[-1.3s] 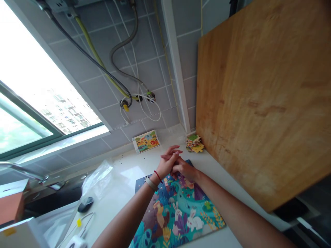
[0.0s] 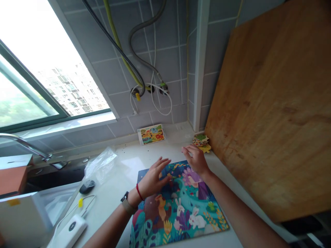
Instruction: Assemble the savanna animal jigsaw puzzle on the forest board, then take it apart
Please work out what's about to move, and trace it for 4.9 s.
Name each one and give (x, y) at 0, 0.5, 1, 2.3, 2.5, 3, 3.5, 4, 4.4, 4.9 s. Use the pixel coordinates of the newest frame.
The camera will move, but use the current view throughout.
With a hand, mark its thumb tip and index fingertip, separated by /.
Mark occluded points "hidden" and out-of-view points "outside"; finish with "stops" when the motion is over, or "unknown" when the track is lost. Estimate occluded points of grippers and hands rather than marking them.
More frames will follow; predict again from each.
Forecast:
bunch of dark blue puzzle pieces: (142, 174) (142, 174) (142, 174) (143, 175) (143, 172) (142, 173) (140, 176) (139, 176) (142, 178) (149, 168)
left hand: (170, 177)/(171, 161) (149, 183)/(143, 168) (148, 185)/(144, 170) (141, 178)/(142, 168) (141, 177)/(142, 171) (142, 179)/(145, 179) (139, 177)/(145, 178) (139, 178)/(144, 178) (144, 191)/(149, 179) (143, 194)/(148, 179)
right hand: (182, 149)/(180, 156) (177, 155)/(180, 162) (174, 157)/(181, 163) (149, 173)/(152, 167) (150, 173)/(154, 173) (150, 170)/(156, 168) (150, 182)/(153, 179) (148, 179)/(153, 170) (144, 179)/(149, 175) (152, 167)/(156, 165)

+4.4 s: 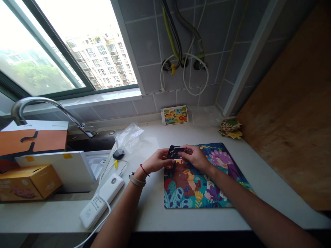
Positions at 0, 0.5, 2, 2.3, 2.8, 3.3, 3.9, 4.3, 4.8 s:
bunch of dark blue puzzle pieces: (175, 152) (181, 144) (182, 145) (179, 149) (178, 151) (171, 148) (172, 153) (170, 151) (168, 149)
left hand: (177, 163)/(178, 154) (175, 166)/(175, 154) (182, 154)/(178, 155) (175, 147)/(176, 147) (181, 154)/(177, 150) (173, 148)/(172, 148) (172, 150)/(175, 150) (170, 149)/(173, 149) (167, 146)/(169, 146)
right hand: (177, 153)/(178, 151) (186, 143)/(187, 143) (186, 143)/(186, 143) (182, 147)/(182, 146) (179, 153)/(176, 148) (197, 155)/(197, 146) (193, 150)/(194, 142) (203, 140)/(204, 136) (208, 134)/(209, 134)

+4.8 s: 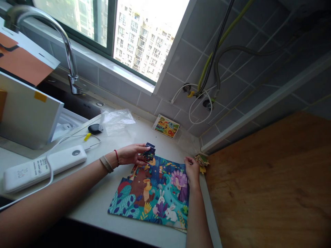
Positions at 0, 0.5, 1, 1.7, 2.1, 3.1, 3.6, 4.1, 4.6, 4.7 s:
bunch of dark blue puzzle pieces: (149, 152) (149, 150) (151, 155) (153, 153) (152, 154) (155, 154) (157, 156) (157, 160) (151, 150) (151, 150)
blue and yellow puzzle corner pieces: (182, 167) (178, 166) (173, 161) (163, 161) (169, 161) (162, 159) hidden hidden hidden hidden
left hand: (151, 149)/(150, 150) (151, 148)/(151, 148) (153, 153)/(153, 153) (156, 154)/(152, 152) (156, 154)/(155, 151) (157, 156)/(157, 150) (158, 159)/(160, 151) (155, 165)/(162, 155) (151, 154)/(151, 151) (151, 153)/(151, 150)
right hand: (184, 157)/(184, 158) (177, 160)/(177, 161) (178, 157)/(178, 157) (165, 158)/(165, 157) (171, 156)/(171, 156) (162, 158)/(165, 155) (159, 159)/(163, 161) (155, 162)/(159, 156) (159, 164)/(161, 156) (158, 165)/(160, 157)

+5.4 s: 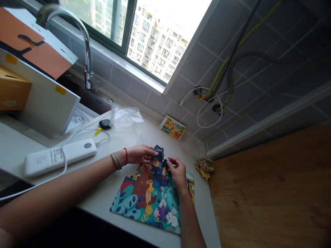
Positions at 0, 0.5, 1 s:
right hand: (167, 161)/(167, 158) (164, 165)/(165, 160) (159, 174)/(164, 157)

